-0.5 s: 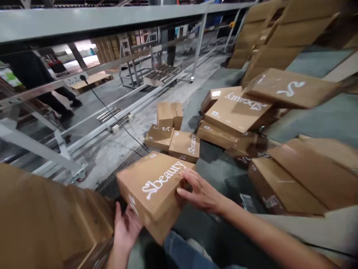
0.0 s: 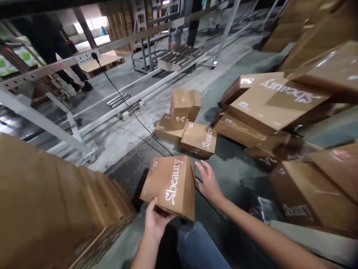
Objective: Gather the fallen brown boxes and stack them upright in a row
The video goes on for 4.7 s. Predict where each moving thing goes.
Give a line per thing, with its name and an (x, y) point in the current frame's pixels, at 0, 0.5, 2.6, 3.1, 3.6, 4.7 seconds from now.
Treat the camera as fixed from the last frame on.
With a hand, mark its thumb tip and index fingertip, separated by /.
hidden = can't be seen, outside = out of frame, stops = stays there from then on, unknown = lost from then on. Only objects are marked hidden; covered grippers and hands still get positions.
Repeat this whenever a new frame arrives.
small brown Sbeauty box: (169, 185) (144, 187) (140, 180) hidden hidden hidden
small brown Sbeauty box: (199, 139) (199, 139) (192, 133) (145, 174) (139, 178) (140, 175)
small brown Sbeauty box: (181, 107) (181, 107) (181, 107) (181, 107) (181, 107) (180, 137)
left hand: (156, 197)/(157, 196) (156, 213)/(152, 212) (138, 203)/(141, 192) unknown
right hand: (193, 177)/(190, 171) (158, 185)/(159, 179) (197, 141)/(200, 142) (161, 169)/(157, 165) (159, 146)/(163, 138) (206, 146)/(197, 145)

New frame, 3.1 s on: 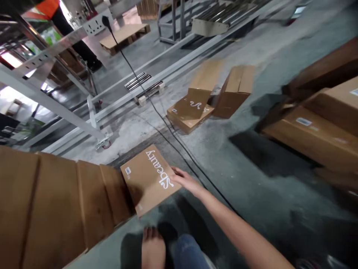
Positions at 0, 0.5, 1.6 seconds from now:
small brown Sbeauty box: (202, 88) (202, 88) (199, 148)
right hand: (171, 176)/(168, 168) (173, 147)/(181, 136) (248, 166)/(231, 157)

